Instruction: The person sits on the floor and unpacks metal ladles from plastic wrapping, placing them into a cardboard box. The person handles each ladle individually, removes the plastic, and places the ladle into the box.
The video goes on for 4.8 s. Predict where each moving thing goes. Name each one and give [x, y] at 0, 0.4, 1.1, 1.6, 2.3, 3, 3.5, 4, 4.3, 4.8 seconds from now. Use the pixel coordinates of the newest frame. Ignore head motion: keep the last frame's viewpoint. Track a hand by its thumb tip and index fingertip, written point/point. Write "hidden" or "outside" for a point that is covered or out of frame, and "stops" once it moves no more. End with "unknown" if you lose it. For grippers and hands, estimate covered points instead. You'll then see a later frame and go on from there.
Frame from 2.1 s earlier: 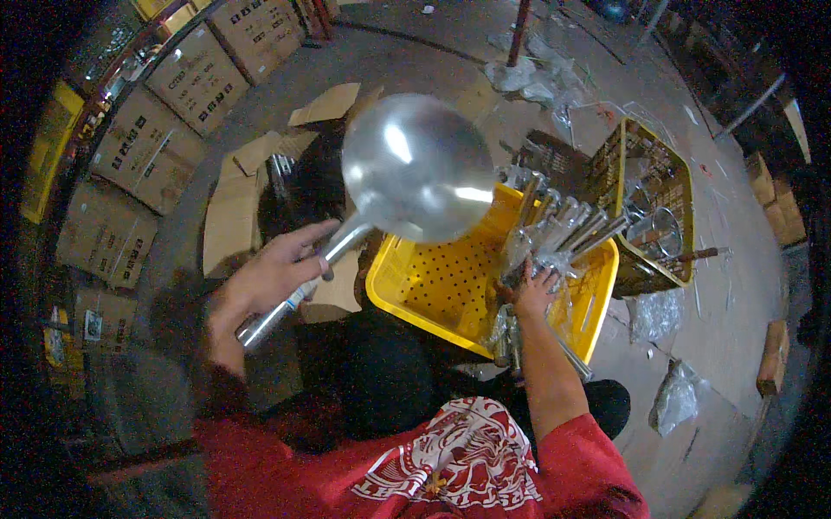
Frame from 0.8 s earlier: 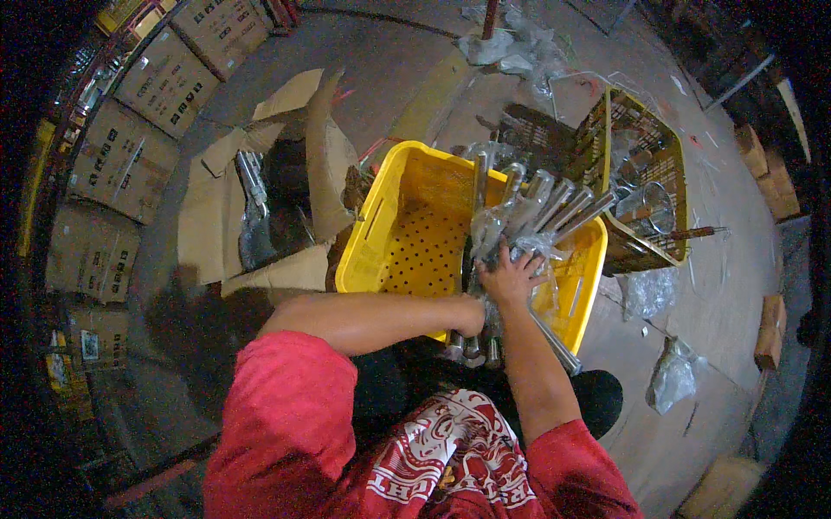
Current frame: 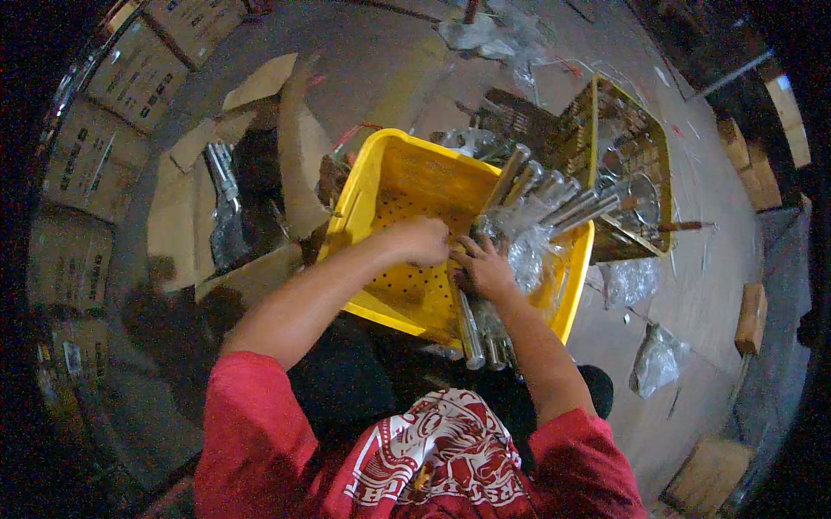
steel ladle: hidden hidden hidden hidden [224, 167] [231, 126] [356, 257] [402, 207] [370, 198] [417, 231]
left hand: [441, 251]/[431, 250] [249, 194]/[252, 187] [306, 190]/[304, 192] [315, 191]/[312, 195] [220, 238]/[220, 232] [220, 252]/[213, 224] [242, 324]/[324, 291] [377, 353]/[372, 239] [337, 273]/[320, 214] [416, 225]/[409, 181]

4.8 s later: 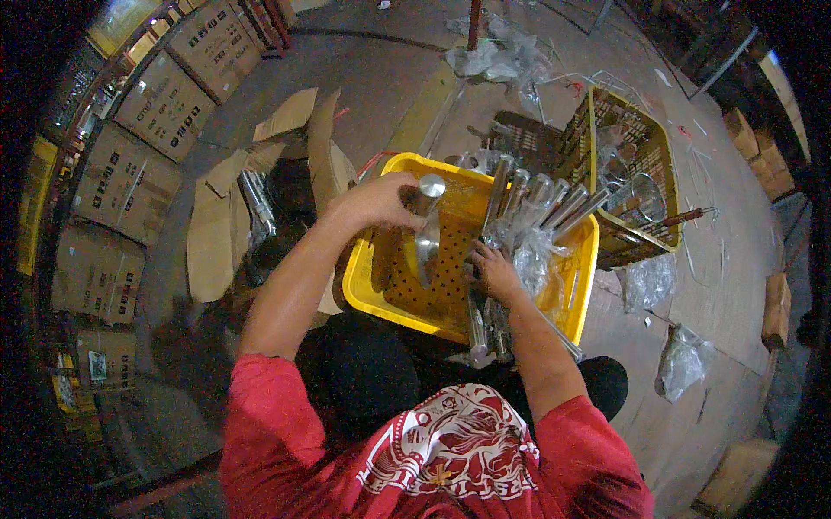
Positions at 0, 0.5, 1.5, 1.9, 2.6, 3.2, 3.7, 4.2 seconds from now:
steel ladle: [426, 236] [469, 229] [476, 222] stops
steel ladle: hidden hidden hidden [311, 253] [314, 175] [423, 272] [450, 294] [460, 299]
left hand: [423, 229]/[417, 195] [484, 204]/[462, 198] [319, 222]/[312, 223] [309, 241]/[303, 242] [220, 268]/[219, 225] [375, 305]/[377, 297] [422, 337]/[426, 333] [446, 348]/[448, 334]
right hand: [470, 279]/[471, 255] [470, 279]/[472, 249] [472, 278]/[471, 254] [470, 280]/[472, 256] [469, 282]/[469, 255] [469, 273]/[467, 257] [464, 274]/[454, 247] [456, 275]/[458, 258]

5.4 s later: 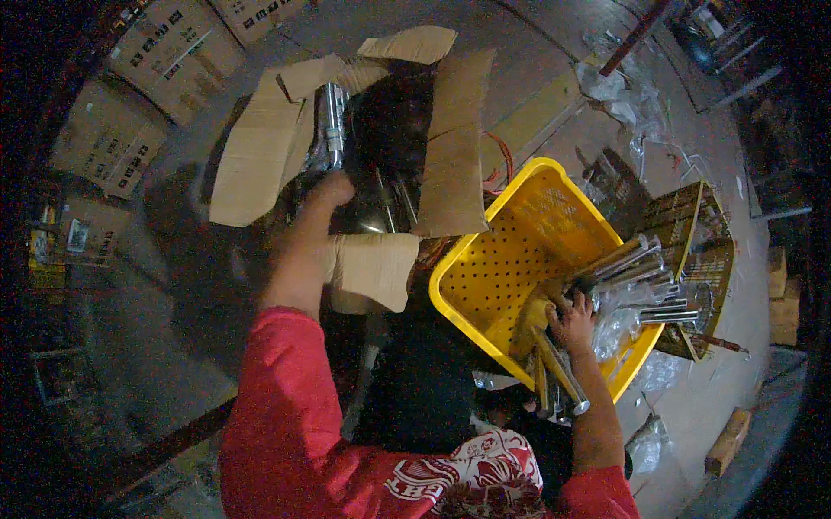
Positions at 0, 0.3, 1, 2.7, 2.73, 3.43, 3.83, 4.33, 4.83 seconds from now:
steel ladle: hidden hidden [377, 160] [577, 281] [578, 282] [561, 265] [555, 267] [560, 267] [575, 270]
left hand: [347, 188]/[345, 186] [419, 182]/[410, 179] [366, 192]/[352, 192] [577, 288]/[576, 281] [580, 289]/[578, 282] [591, 237]/[568, 217] [583, 228]/[576, 213] [545, 269]/[559, 252] [570, 274]/[573, 266]
right hand: [549, 310]/[556, 295] [550, 312]/[555, 299] [541, 306]/[548, 291] [525, 296]/[549, 276] [526, 296]/[550, 275] [540, 298]/[542, 288] [538, 304]/[545, 287] [538, 313]/[547, 295] [538, 306]/[544, 284]

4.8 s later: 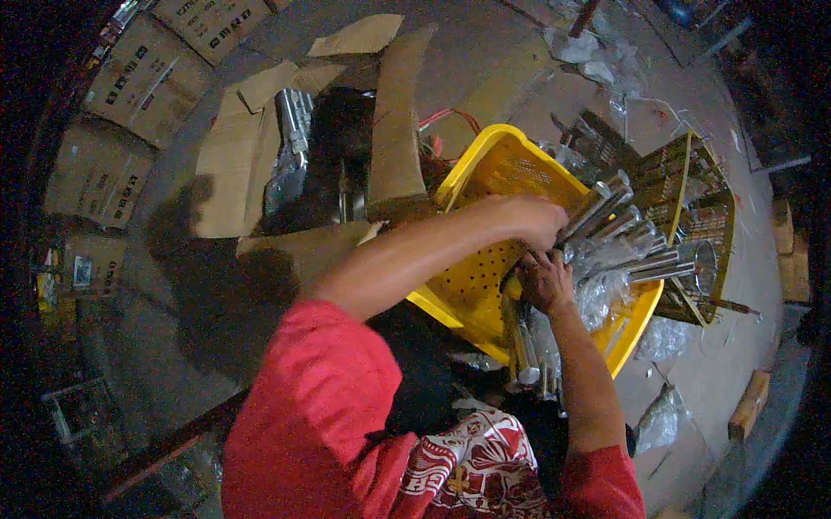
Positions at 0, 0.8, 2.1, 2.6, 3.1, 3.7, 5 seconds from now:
steel ladle: hidden [348, 187] [485, 268] [509, 295] [506, 300] [508, 304] [502, 308]
left hand: [542, 240]/[546, 231] [359, 169]/[361, 178] [435, 290]/[433, 280] [479, 336]/[474, 332] [512, 319]/[491, 305] [508, 325]/[497, 298] [307, 198]/[299, 184]

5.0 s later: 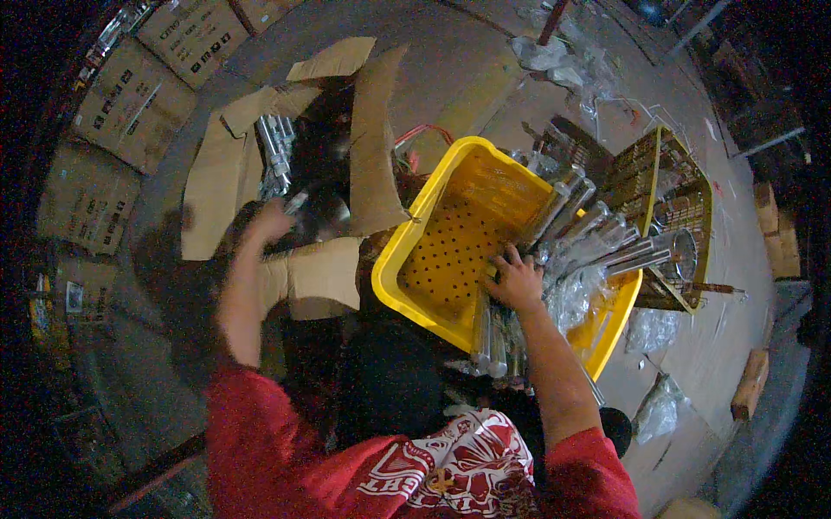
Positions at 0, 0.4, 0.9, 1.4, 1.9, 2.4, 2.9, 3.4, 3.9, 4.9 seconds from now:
steel ladle: [314, 179] [259, 151] [431, 157] [479, 225] [511, 214] [518, 222] stops
left hand: [291, 218]/[283, 206] [169, 249]/[168, 215] [250, 188]/[271, 135] [483, 192]/[485, 182] [550, 176]/[548, 145] [544, 186]/[538, 164] [524, 173]/[521, 151] [289, 191]/[279, 185] [284, 203]/[275, 196] [283, 170]/[274, 159]
right hand: [487, 281]/[497, 259] [484, 281]/[493, 257] [484, 281]/[494, 257] [483, 278]/[494, 253] [482, 284]/[489, 241] [484, 282]/[492, 251] [491, 280]/[492, 256] [495, 282]/[497, 259] stops

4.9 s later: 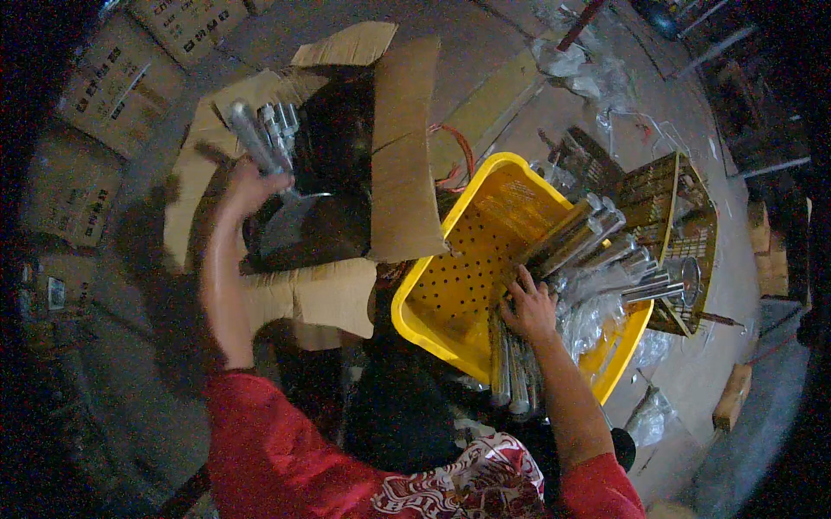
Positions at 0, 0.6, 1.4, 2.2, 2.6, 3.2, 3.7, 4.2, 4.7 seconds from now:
steel ladle: [299, 205] [470, 285] [487, 287] [495, 309] [496, 313] [498, 316] [488, 335] stops
left hand: [285, 171]/[274, 157] [348, 360]/[291, 302] [485, 309]/[476, 288] [484, 342]/[499, 342] [477, 348]/[501, 355] [480, 352]/[495, 351] [401, 280]/[420, 261] [288, 199]/[279, 187] [287, 200]/[281, 195]
right hand: [502, 305]/[510, 281] [497, 301]/[502, 277] [494, 300]/[507, 266] [507, 298]/[508, 271] [512, 296]/[508, 264] [494, 280]/[493, 266] [488, 281]/[498, 259] stops

